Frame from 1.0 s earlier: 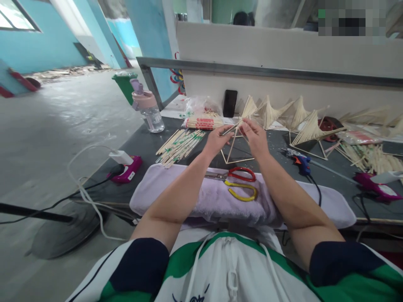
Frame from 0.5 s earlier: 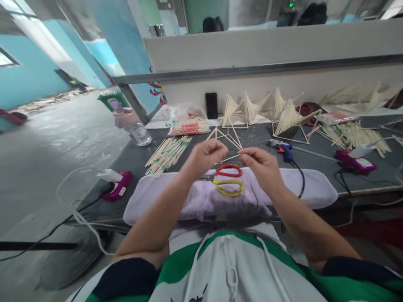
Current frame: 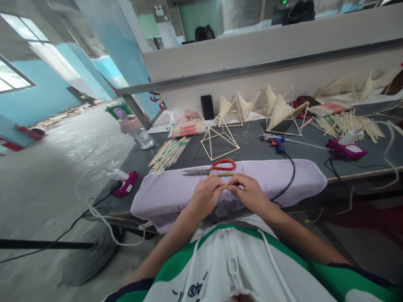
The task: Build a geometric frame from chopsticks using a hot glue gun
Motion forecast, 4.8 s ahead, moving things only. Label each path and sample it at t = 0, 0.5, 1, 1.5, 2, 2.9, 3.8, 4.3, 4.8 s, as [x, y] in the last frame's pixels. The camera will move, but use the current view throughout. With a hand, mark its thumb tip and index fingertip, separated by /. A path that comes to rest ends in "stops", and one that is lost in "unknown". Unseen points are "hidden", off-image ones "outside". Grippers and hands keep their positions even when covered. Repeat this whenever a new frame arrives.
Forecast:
blue hot glue gun: [276, 141] [276, 141] [276, 141] [276, 141] [274, 135] [270, 119] [231, 125] stops
left hand: [224, 186]/[224, 189] [225, 190]/[224, 192] [222, 197]/[216, 198] [202, 183]/[203, 180] [193, 174]/[193, 173] [201, 149]/[201, 139] [211, 146]/[206, 132] stops
right hand: [228, 187]/[230, 190] [228, 190]/[230, 193] [220, 195]/[227, 198] [242, 171]/[244, 163] unknown

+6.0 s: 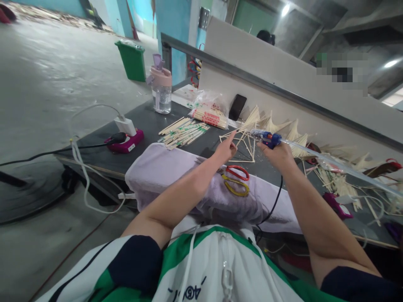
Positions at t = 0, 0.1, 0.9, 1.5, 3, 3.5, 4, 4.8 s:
open geometric chopstick frame: [241, 146] [241, 146] [241, 146] [241, 146] [240, 146] [240, 146] [241, 146] [247, 131]
blue hot glue gun: [270, 138] [271, 137] [286, 164] [282, 169] stops
left hand: [235, 149]/[236, 133] [235, 150]/[236, 133] [233, 149]/[234, 135] [234, 149]/[235, 148] [240, 135]/[242, 132] [241, 134]/[241, 132] [237, 144]/[234, 139] [228, 136]/[229, 138]
right hand: [257, 142]/[261, 142] [258, 141]/[262, 141] [288, 156]/[283, 160] [287, 163]/[288, 172] [246, 139]/[242, 137] [246, 138]/[242, 137] [257, 141]/[258, 135] [254, 143]/[252, 139]

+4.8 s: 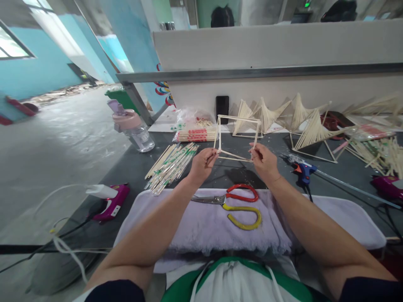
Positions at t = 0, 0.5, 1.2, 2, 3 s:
open geometric chopstick frame: [237, 140] [231, 151] [236, 154] [233, 148] [233, 155]
left hand: [217, 155]/[219, 156] [212, 151]/[215, 148] [222, 156]/[221, 156] [225, 174]/[225, 177] [214, 160]/[215, 158]
right hand: [252, 151]/[249, 145] [245, 154]/[243, 149] [253, 148]/[251, 154] [229, 175]/[224, 174] [244, 156]/[237, 156]

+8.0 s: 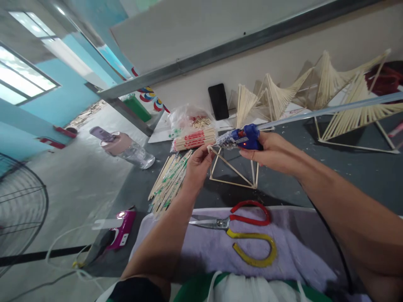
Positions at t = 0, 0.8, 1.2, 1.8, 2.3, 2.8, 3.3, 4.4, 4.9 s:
blue hot glue gun: [243, 138] [242, 139] [256, 128] [333, 165] [321, 171] [323, 168] stops
left hand: [216, 153]/[215, 145] [218, 152]/[217, 147] [217, 153]/[215, 146] [211, 170]/[208, 157] [212, 183]/[213, 171] [215, 178]/[217, 179] [217, 179]/[221, 178] [219, 159]/[223, 149] [222, 160]/[223, 159]
right hand: [240, 152]/[237, 145] [238, 152]/[236, 146] [248, 146]/[249, 145] [320, 167]/[320, 172] [310, 167]/[322, 176] [249, 179]/[251, 173] [268, 168]/[263, 154] [262, 165]/[256, 165] [264, 161]/[263, 146]

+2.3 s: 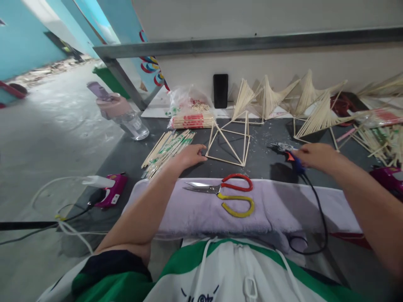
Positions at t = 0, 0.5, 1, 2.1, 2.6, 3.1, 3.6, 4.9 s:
left hand: [206, 158]/[207, 150] [210, 154]/[211, 156] [213, 152]/[216, 153] [218, 135]/[221, 129] [218, 139]/[219, 140] [218, 150]/[218, 150] [221, 164]/[223, 165] [222, 165]/[222, 166]
right hand: [284, 153]/[291, 160] [237, 159]/[240, 155] [254, 152]/[251, 141] [250, 149]/[245, 149] [253, 143]/[253, 132] [246, 157]/[246, 150] [255, 149]/[253, 145] [256, 150]/[254, 142]

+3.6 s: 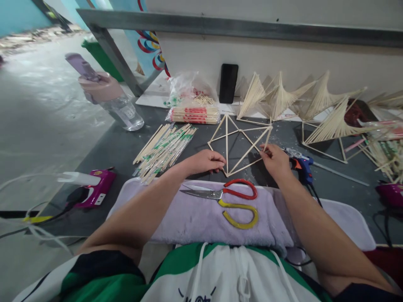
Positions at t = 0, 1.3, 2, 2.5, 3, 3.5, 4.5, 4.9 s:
left hand: [225, 167]/[226, 167] [226, 168]/[225, 169] [215, 134]/[215, 130] [216, 140]/[215, 136] [215, 143]/[213, 140] [216, 148]/[215, 145] [217, 153]/[219, 149] [217, 153]/[219, 149]
right hand: [261, 153]/[259, 148] [263, 154]/[261, 146] [268, 130]/[265, 125] [266, 130]/[264, 127] [265, 130]/[263, 127] [267, 126]/[262, 123] [267, 129]/[265, 123] [272, 125]/[263, 122]

